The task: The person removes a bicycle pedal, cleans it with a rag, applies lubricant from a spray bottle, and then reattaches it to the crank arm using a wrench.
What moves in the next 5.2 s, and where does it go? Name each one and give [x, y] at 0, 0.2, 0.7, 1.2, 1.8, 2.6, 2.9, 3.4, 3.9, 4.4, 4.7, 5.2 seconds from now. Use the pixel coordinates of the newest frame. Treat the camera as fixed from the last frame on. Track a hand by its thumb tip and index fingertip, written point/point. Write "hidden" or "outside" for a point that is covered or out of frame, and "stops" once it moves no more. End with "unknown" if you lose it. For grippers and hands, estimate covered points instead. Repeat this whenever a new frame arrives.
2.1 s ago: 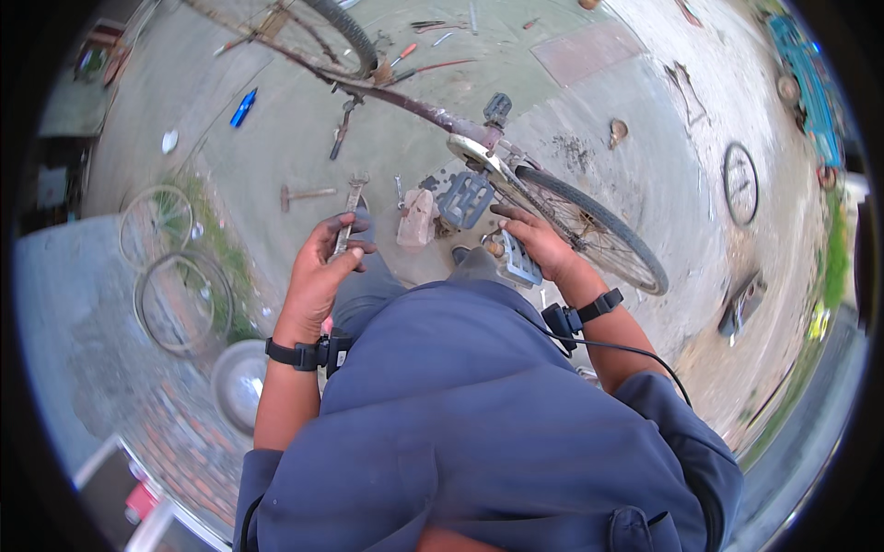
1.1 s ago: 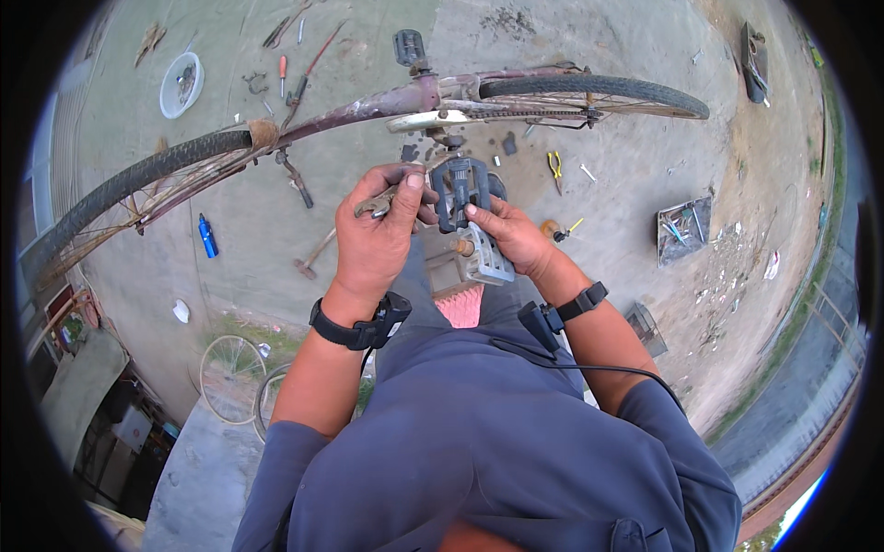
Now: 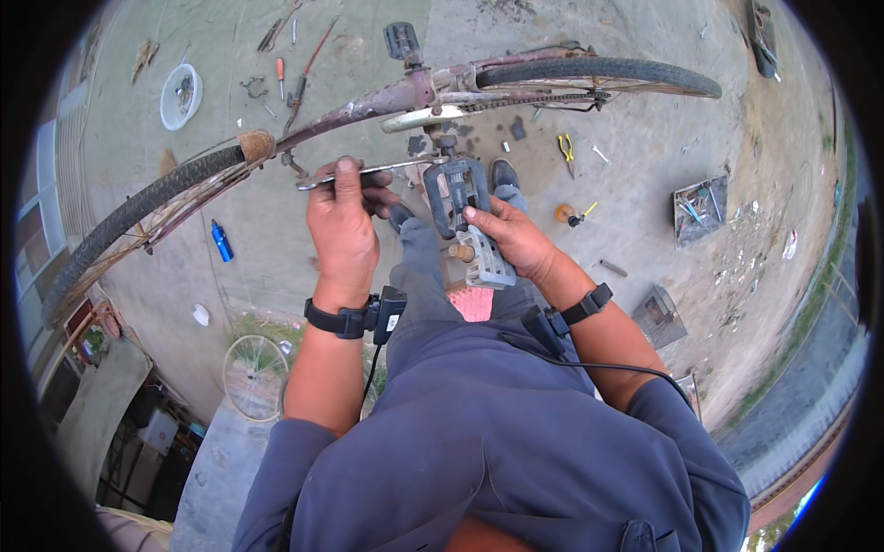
metal wrench: [367, 171] [370, 186] [405, 159] [351, 174] [395, 160] [395, 146] [400, 142] [402, 142] stops
light blue-gray pedal with rusty spindle: [483, 258] [477, 261] [475, 261] [471, 264] [473, 263] [452, 272] [454, 268] [459, 265] [459, 274] [478, 270] [493, 250] [460, 269]
left hand: [342, 160]/[359, 167] [388, 170]/[386, 171] [384, 147]/[404, 155] [330, 162]/[342, 166] [372, 147]/[388, 153] [431, 156]/[423, 161] [435, 149]/[433, 152] [436, 150]/[433, 151] [434, 149]/[431, 151] [422, 156]/[430, 157] [420, 151]/[436, 152] [437, 153]/[433, 152]
right hand: [467, 209]/[452, 206] [462, 212]/[451, 204] [460, 211]/[445, 207] [454, 215]/[444, 215] [456, 214]/[444, 212] [436, 240]/[466, 226] [437, 242]/[467, 224] [439, 247]/[467, 223] [439, 243]/[465, 222] [455, 225]/[442, 220] [470, 207]/[445, 229] [444, 240]/[480, 229]

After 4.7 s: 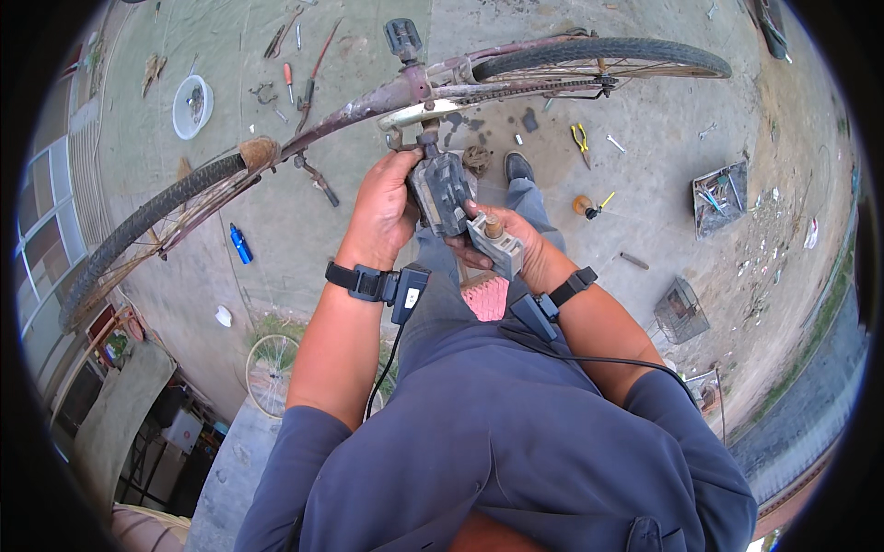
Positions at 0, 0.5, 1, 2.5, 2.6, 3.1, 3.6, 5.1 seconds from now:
metal wrench: [394, 141] [398, 143] [396, 140] [355, 174] [369, 164] [351, 168] [383, 183] [367, 169]
light blue-gray pedal with rusty spindle: [496, 246] [460, 266] [478, 267] [476, 265] [476, 263] [479, 261] [479, 261] [489, 256]
left hand: [414, 148]/[431, 148] [429, 148]/[427, 148] [424, 147]/[432, 147] [383, 165]/[387, 157] [341, 157]/[361, 149] [332, 163]/[345, 158] [397, 169]/[392, 160] [342, 166]/[357, 164]
right hand: [470, 202]/[446, 225] [443, 236]/[480, 224] [455, 223]/[466, 220] [456, 222]/[476, 221] [459, 218]/[468, 220] [460, 211]/[457, 217] [459, 214]/[456, 213] [471, 206]/[461, 209]

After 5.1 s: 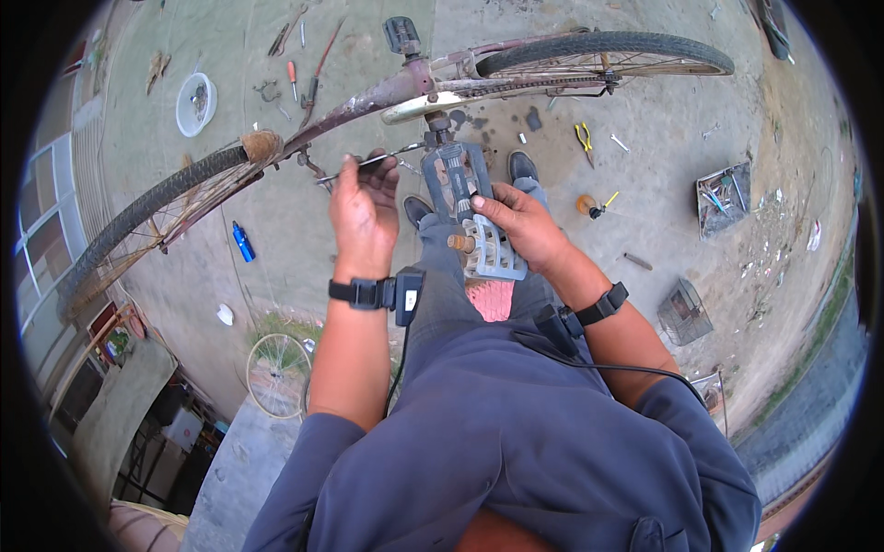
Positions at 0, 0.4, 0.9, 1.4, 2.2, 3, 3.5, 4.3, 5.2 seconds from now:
metal wrench: [370, 161] [383, 162] [394, 149] [386, 166] [379, 164] [366, 161] [387, 155] stops
left hand: [345, 158]/[360, 157] [391, 147]/[387, 145] [367, 148]/[380, 147] [406, 154]/[399, 151] [395, 153]/[385, 152] [374, 149]/[371, 148] [370, 148]/[380, 149] [367, 142]/[384, 146] [376, 145]/[391, 146]

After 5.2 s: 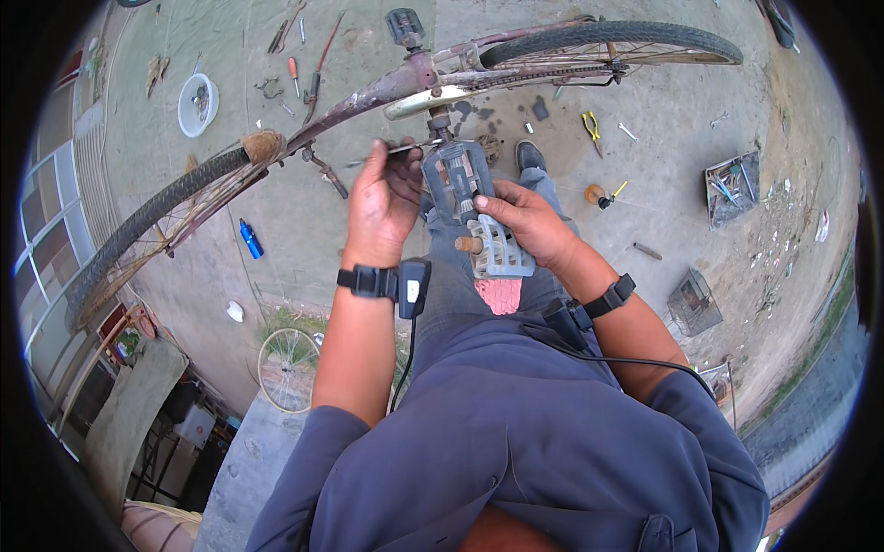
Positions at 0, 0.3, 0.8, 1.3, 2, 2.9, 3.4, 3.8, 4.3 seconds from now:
metal wrench: [395, 150] [369, 159] [374, 157] [356, 162] [361, 161] [360, 164] [386, 181] [378, 158] [392, 182]
left hand: [380, 142]/[394, 142] [349, 151]/[364, 151] [385, 149]/[391, 150] [347, 153]/[353, 152] [347, 152]/[359, 152] [338, 159]/[352, 158] [418, 155]/[403, 154] [354, 154]/[367, 155] [422, 157]/[408, 157]

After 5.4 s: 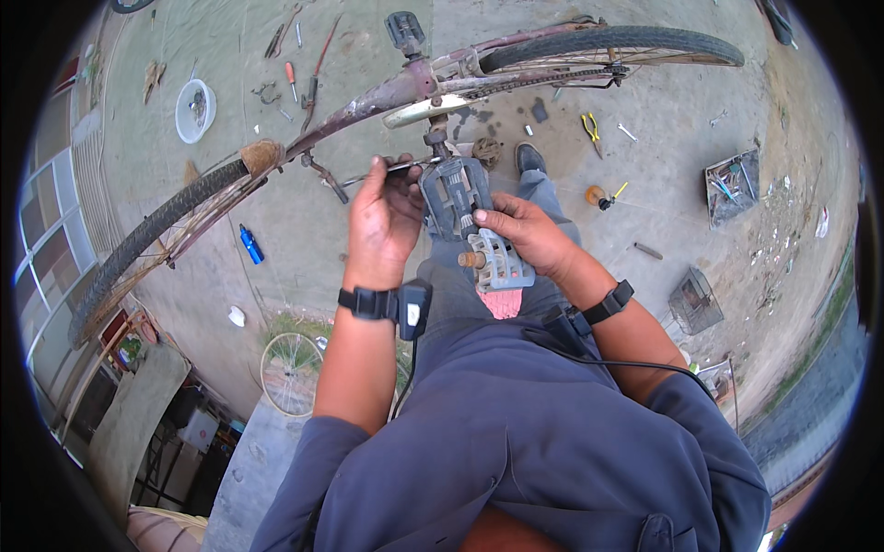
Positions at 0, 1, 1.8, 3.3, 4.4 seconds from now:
metal wrench: [391, 168] [399, 165] [385, 162] [366, 190] [393, 168]
left hand: [376, 157]/[397, 160] [383, 156]/[398, 156] [380, 153]/[393, 159] [398, 170]/[388, 169] [379, 156]/[397, 162]

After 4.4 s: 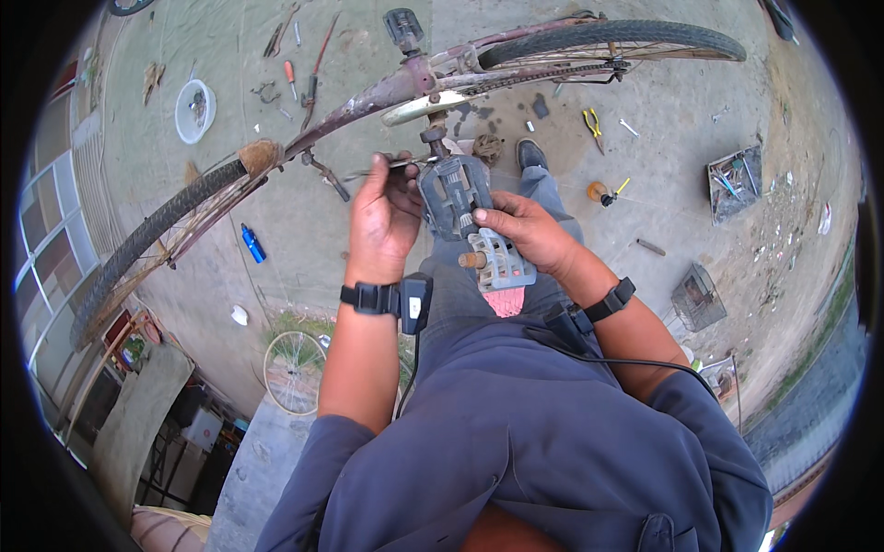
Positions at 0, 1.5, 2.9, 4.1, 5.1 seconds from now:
metal wrench: [391, 166] [380, 183] [391, 247] [421, 168] [422, 188]
dark gray bicycle pedal: [456, 195] [460, 194] [502, 209] [465, 164] [627, 216]
light blue-gray pedal with rusty spindle: [501, 261] [502, 260] [526, 255] [494, 198] [613, 232]
left hand: [377, 154]/[395, 160] [412, 164]/[400, 167] [384, 237]/[391, 239] [426, 164]/[429, 164] [423, 182]/[422, 180]
right hand: [477, 210]/[465, 216] [477, 211]/[466, 216] [514, 221]/[516, 230] [476, 174]/[475, 173] [626, 221]/[622, 225]

